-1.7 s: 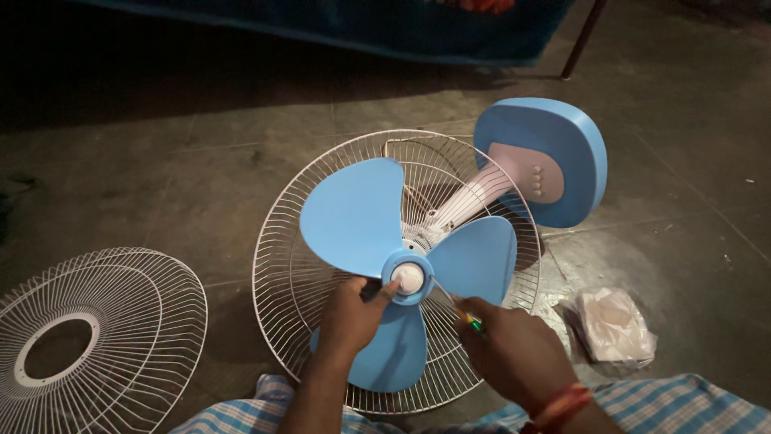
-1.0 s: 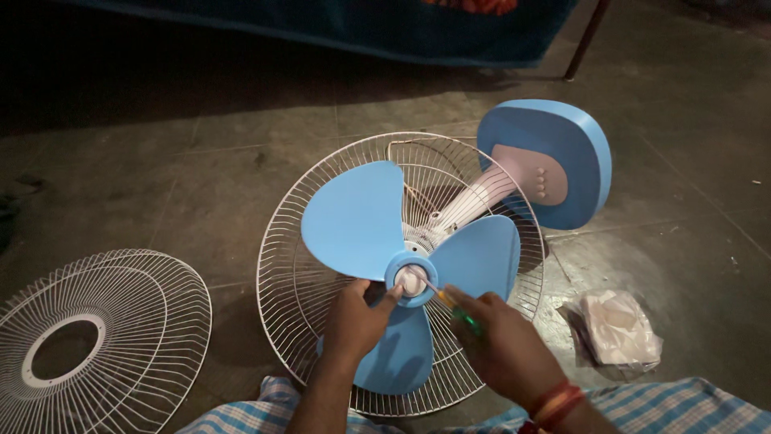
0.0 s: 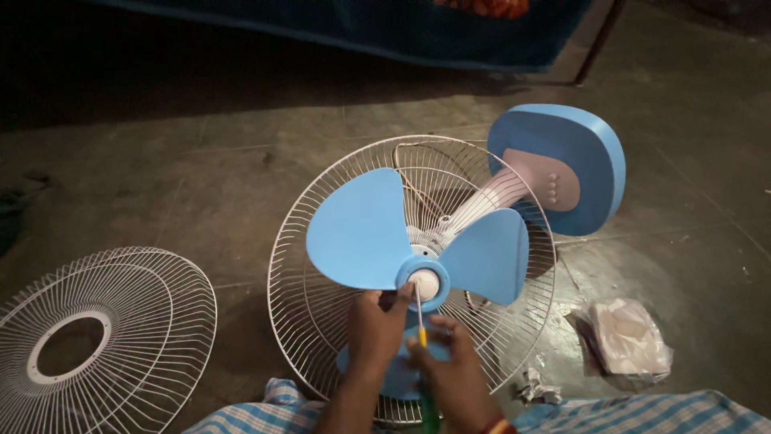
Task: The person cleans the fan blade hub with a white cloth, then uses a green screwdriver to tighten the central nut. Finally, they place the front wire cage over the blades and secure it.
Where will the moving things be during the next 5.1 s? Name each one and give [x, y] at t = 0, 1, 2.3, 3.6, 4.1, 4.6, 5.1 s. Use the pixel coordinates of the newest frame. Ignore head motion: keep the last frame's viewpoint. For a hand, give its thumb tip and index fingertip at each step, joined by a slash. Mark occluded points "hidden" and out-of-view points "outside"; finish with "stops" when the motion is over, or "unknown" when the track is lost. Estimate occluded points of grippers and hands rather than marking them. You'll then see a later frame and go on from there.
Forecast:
green-handled screwdriver: [424, 356] [512, 256] [495, 242] [436, 254] [455, 240] [448, 253] [447, 255]
left hand: [413, 284]/[402, 292] [411, 288]/[397, 275] [416, 295]/[391, 265] [406, 292]/[390, 280] [411, 298]/[394, 290] [405, 297]/[388, 291] [433, 257]/[433, 237]
right hand: [415, 336]/[431, 320] [494, 250]/[482, 235] [494, 261]/[489, 243] [432, 266]/[438, 243] [457, 217]/[457, 227] [437, 266]/[438, 244] [440, 262]/[439, 213]

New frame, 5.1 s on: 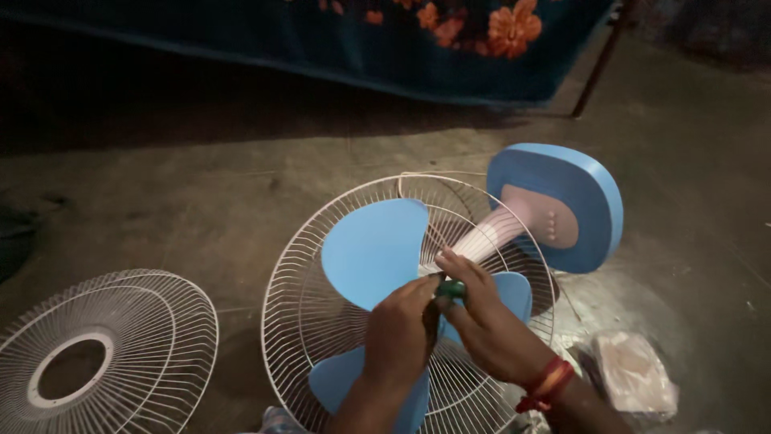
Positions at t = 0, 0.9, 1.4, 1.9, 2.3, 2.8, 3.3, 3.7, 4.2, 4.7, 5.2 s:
green-handled screwdriver: [449, 291] [445, 293] [433, 295] [443, 294] [440, 302] [442, 302] [432, 301] [421, 303] [437, 315] [435, 301] [449, 297]
left hand: [435, 293]/[435, 272] [457, 295]/[439, 278] [447, 297]/[420, 297] [447, 307]/[434, 270] [451, 298]/[438, 290] [447, 306]/[446, 279] [444, 315]/[428, 280] [446, 306]/[433, 292] [446, 313]/[450, 287] [454, 319]/[446, 277] [445, 309]/[447, 290]
right hand: [442, 298]/[441, 249] [440, 311]/[442, 284] [427, 312]/[445, 283] [443, 313]/[442, 283] [427, 319]/[434, 297] [446, 314]/[448, 300] [429, 318]/[438, 295] [428, 330]/[432, 294] [448, 325]/[439, 301] [439, 318]/[447, 296] [437, 317]/[442, 285]

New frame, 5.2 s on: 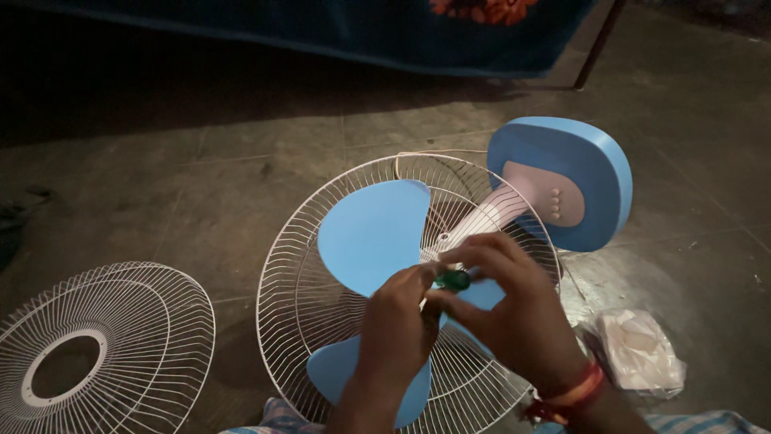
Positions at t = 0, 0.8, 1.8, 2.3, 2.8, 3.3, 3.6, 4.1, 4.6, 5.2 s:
green-handled screwdriver: [451, 280] [442, 284] [460, 274] [452, 279] [439, 282] [436, 288] [420, 283] [435, 288] [452, 293] [640, 297]
left hand: [446, 292]/[449, 272] [452, 286]/[437, 273] [461, 301]/[449, 242] [457, 289]/[436, 277] [452, 299]/[447, 275] [462, 298]/[456, 259] [450, 290]/[434, 270] [458, 303]/[450, 262] [459, 299]/[436, 279] [400, 269]/[389, 277]
right hand: [438, 301]/[443, 268] [442, 298]/[457, 278] [456, 299]/[457, 269] [435, 307]/[442, 275] [450, 309]/[446, 288] [456, 298]/[460, 278] [445, 307]/[446, 278] [448, 306]/[451, 287] [441, 309]/[445, 283] [641, 249]/[638, 237]

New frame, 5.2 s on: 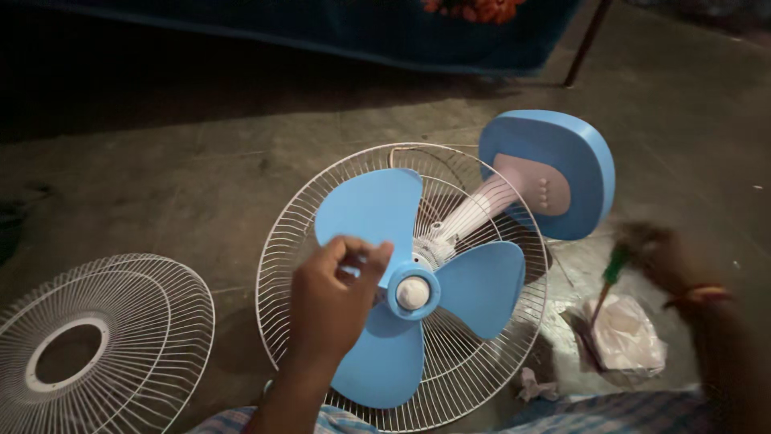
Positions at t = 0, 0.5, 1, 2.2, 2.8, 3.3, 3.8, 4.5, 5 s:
green-handled screwdriver: [610, 277] [557, 323] stops
left hand: [381, 254]/[371, 262] [378, 297]/[342, 286] [392, 304]/[360, 293] [388, 296]/[380, 298] [390, 298]/[384, 294] [386, 290]/[379, 294] [386, 292]/[379, 293] [384, 286]/[379, 289] [385, 286]/[379, 303]
right hand: [613, 234]/[611, 223] [556, 294]/[560, 293] [534, 380]/[548, 382] [399, 312]/[405, 293] [410, 302]/[379, 304] [396, 299]/[411, 292] [417, 314]/[402, 309] [397, 304]/[403, 287] [397, 300]/[400, 289]

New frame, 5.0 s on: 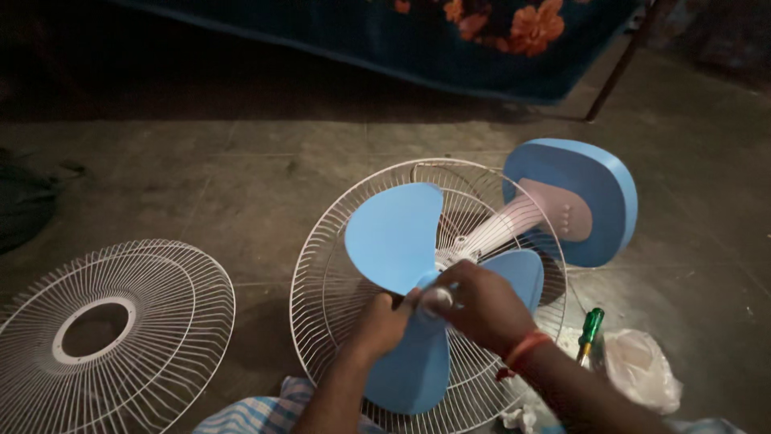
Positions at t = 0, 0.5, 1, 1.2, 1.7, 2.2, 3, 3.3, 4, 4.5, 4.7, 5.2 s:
small piece of white cloth: [438, 298] [441, 312] [442, 306] [461, 314] [445, 301] [431, 302] [440, 310] [438, 305] [438, 305] [454, 298] [449, 305] [442, 305]
left hand: [416, 290]/[406, 307] [417, 294]/[406, 289] [420, 294]/[411, 296] [417, 292]/[413, 293] [419, 291]/[413, 297] [418, 291]/[416, 307] [424, 290]/[412, 284] [423, 287]/[414, 286] [422, 286]/[415, 283] [425, 284]/[417, 279] [425, 281]/[418, 274] [428, 285]/[418, 281]
right hand: [431, 304]/[432, 294] [427, 310]/[440, 298] [435, 315]/[438, 297] [439, 304]/[454, 311] [428, 297]/[443, 297] [440, 306]/[443, 293] [445, 322]/[441, 306] [439, 307]/[451, 306] [444, 310]/[431, 301] [443, 296]/[460, 292] [435, 306]/[451, 297] [446, 320]/[437, 305]

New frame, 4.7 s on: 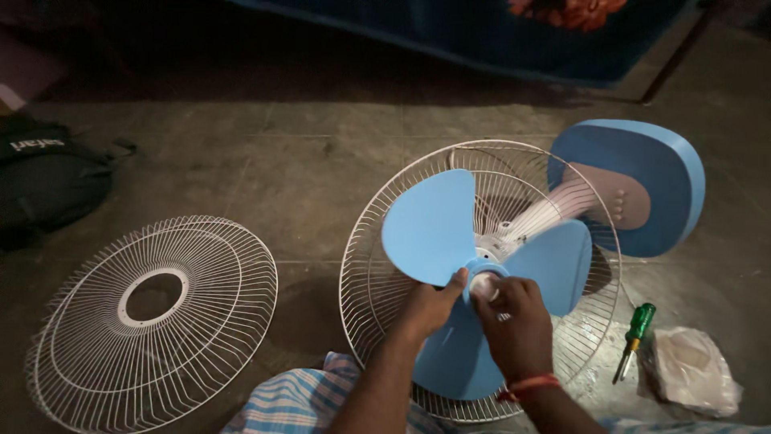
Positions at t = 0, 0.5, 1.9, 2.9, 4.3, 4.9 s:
left hand: [468, 270]/[459, 263] [470, 274]/[458, 270] [468, 282]/[453, 279] [470, 284]/[455, 266] [472, 283]/[457, 270] [471, 283]/[455, 273]
right hand: [477, 295]/[494, 288] [487, 310]/[478, 295] [475, 299]/[486, 296] [477, 295]/[494, 284] [482, 288]/[505, 282] [475, 293]/[495, 293]

